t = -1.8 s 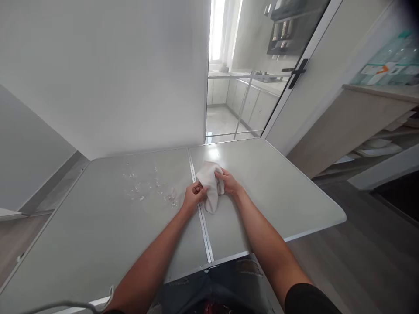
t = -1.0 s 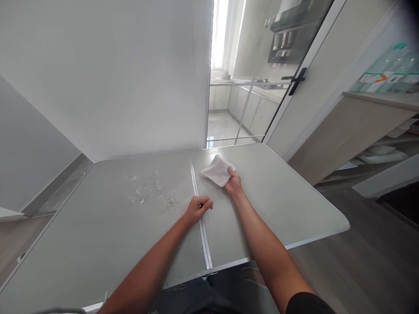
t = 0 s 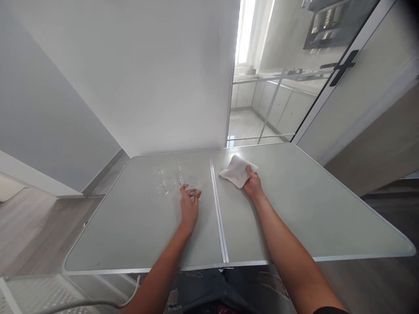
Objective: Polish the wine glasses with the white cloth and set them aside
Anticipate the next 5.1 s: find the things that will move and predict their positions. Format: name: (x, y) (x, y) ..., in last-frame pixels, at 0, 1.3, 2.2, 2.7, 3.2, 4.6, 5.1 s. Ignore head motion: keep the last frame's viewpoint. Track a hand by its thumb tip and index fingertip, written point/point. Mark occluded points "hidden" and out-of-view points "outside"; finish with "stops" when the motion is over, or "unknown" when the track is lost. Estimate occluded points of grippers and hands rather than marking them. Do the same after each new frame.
white cloth: (236, 171) (228, 183) (227, 181) (226, 182) (228, 177) (233, 178) (222, 174)
clear wine glass: (191, 187) (223, 184) (222, 184) (222, 184) (222, 184) (226, 179) (217, 174)
left hand: (198, 190)/(188, 183) (219, 191)/(223, 182) (221, 189)/(224, 189) (220, 190)/(222, 182) (219, 186)/(219, 195) (222, 186)/(219, 187) (215, 181)/(215, 187)
right hand: (247, 165)/(244, 164) (227, 176)/(225, 174) (225, 182)/(224, 174) (223, 177)/(223, 171) (225, 183)/(226, 171) (239, 169)/(240, 161) (231, 174)/(225, 165)

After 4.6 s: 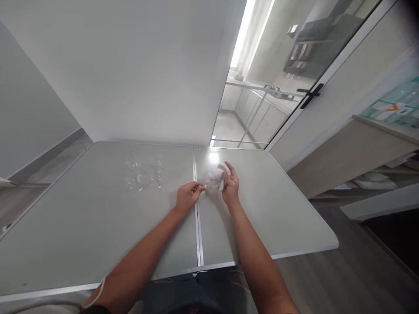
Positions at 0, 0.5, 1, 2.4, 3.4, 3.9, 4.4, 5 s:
white cloth: (217, 180) (207, 174) (210, 178) (218, 188) (200, 183) (197, 193) (196, 187) (197, 194)
clear wine glass: (210, 181) (202, 175) (208, 181) (212, 189) (201, 176) (197, 181) (193, 177) (194, 180)
left hand: (204, 187)/(201, 188) (199, 181)/(198, 188) (205, 185)/(207, 192) (207, 196)/(203, 203) (196, 187)/(201, 186) (192, 180)/(199, 173) (193, 180)/(192, 169) (188, 177)/(194, 170)
right hand: (224, 172)/(226, 163) (216, 176)/(211, 166) (222, 172)/(207, 168) (216, 184)/(215, 182) (198, 184)/(196, 177) (197, 193)/(196, 191) (197, 187)/(196, 188) (195, 189)/(195, 191)

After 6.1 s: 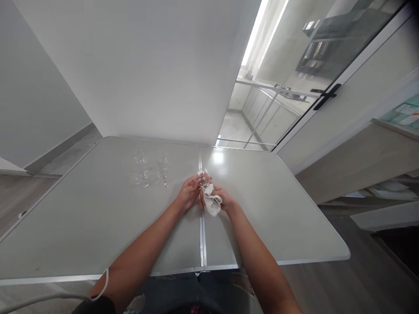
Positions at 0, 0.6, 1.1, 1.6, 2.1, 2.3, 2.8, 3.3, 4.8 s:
white cloth: (211, 200) (210, 200) (204, 190) (210, 179) (211, 178) (211, 180) (209, 185) (210, 185) (241, 185)
clear wine glass: (204, 181) (205, 181) (198, 180) (193, 178) (192, 180) (189, 180) (190, 180) (190, 180) (247, 170)
left hand: (199, 181)/(206, 175) (198, 180)/(205, 173) (203, 181)/(201, 173) (204, 181)/(195, 175) (203, 180)/(196, 178) (202, 179)/(194, 178) (202, 178)/(194, 177) (201, 178)/(194, 177) (206, 180)/(208, 185)
right hand: (205, 194)/(204, 195) (204, 194)/(203, 195) (206, 182)/(203, 183) (213, 175)/(212, 172) (214, 176)/(212, 174) (213, 176)/(212, 176) (212, 177)/(210, 178) (212, 177)/(210, 178) (244, 176)/(244, 177)

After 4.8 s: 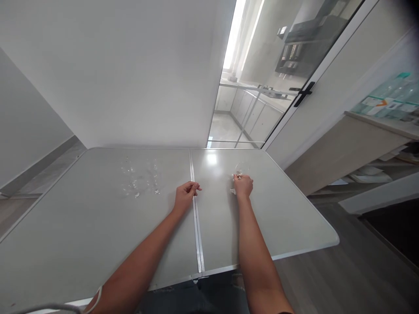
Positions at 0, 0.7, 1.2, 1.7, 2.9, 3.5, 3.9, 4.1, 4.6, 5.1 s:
white cloth: (234, 185) (233, 184) (210, 184) (173, 184) (205, 187) (210, 184) (207, 177) (211, 173) (207, 181) (211, 185)
clear wine glass: (156, 183) (156, 183) (156, 183) (156, 183) (168, 176) (174, 176) (197, 179) (201, 182) (202, 186) (206, 190)
left hand: (198, 184)/(200, 188) (198, 184)/(200, 188) (186, 181)/(189, 189) (184, 176)/(192, 184) (185, 178)/(181, 180) (186, 177)/(185, 177) (199, 186)/(201, 187) (201, 189)/(203, 193) (198, 194)/(199, 188) (205, 195)/(206, 201)
right hand: (236, 175)/(236, 177) (234, 176)/(235, 174) (205, 179)/(205, 179) (166, 181)/(170, 182) (214, 181)/(211, 181) (212, 174)/(210, 174) (214, 172)/(203, 174) (216, 172)/(209, 173) (210, 183)/(205, 178) (216, 181)/(209, 181)

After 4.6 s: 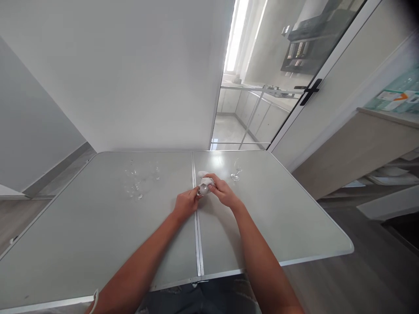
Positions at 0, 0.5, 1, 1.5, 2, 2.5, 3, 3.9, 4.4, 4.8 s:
white cloth: (206, 182) (210, 186) (213, 184) (221, 178) (225, 171) (215, 174) (209, 185) (212, 185) stops
left hand: (199, 195)/(200, 190) (205, 196)/(206, 203) (201, 196)/(202, 188) (206, 197)/(207, 196) (200, 199)/(202, 192) (201, 196)/(202, 189) (197, 195)/(200, 189) (205, 196)/(204, 200) (200, 195)/(201, 189) (202, 196)/(203, 189)
right hand: (210, 184)/(205, 179) (215, 182)/(209, 182) (217, 174)/(213, 177) (230, 168)/(224, 169) (240, 165)/(231, 160) (222, 176)/(217, 168) (214, 182)/(208, 177) (215, 178)/(209, 175) stops

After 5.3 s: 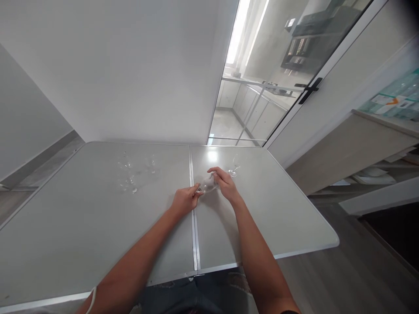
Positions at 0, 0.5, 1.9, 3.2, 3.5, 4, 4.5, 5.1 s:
white cloth: (210, 181) (206, 175) (199, 186) (186, 196) (195, 196) (191, 205) (194, 204) (191, 202)
clear wine glass: (206, 185) (203, 178) (202, 174) (192, 176) (195, 176) (185, 180) stops
left hand: (200, 193)/(200, 185) (201, 189)/(204, 190) (196, 190)/(197, 192) (191, 188)/(189, 191) (192, 184)/(193, 189) (188, 178)/(186, 172) (186, 177)/(189, 172) (188, 179)/(186, 169)
right hand: (215, 173)/(208, 173) (219, 168)/(206, 165) (205, 176)/(206, 165) (190, 183)/(189, 175) (197, 179)/(196, 173) (186, 188)/(187, 189) (188, 188)/(189, 188) (187, 187)/(190, 185)

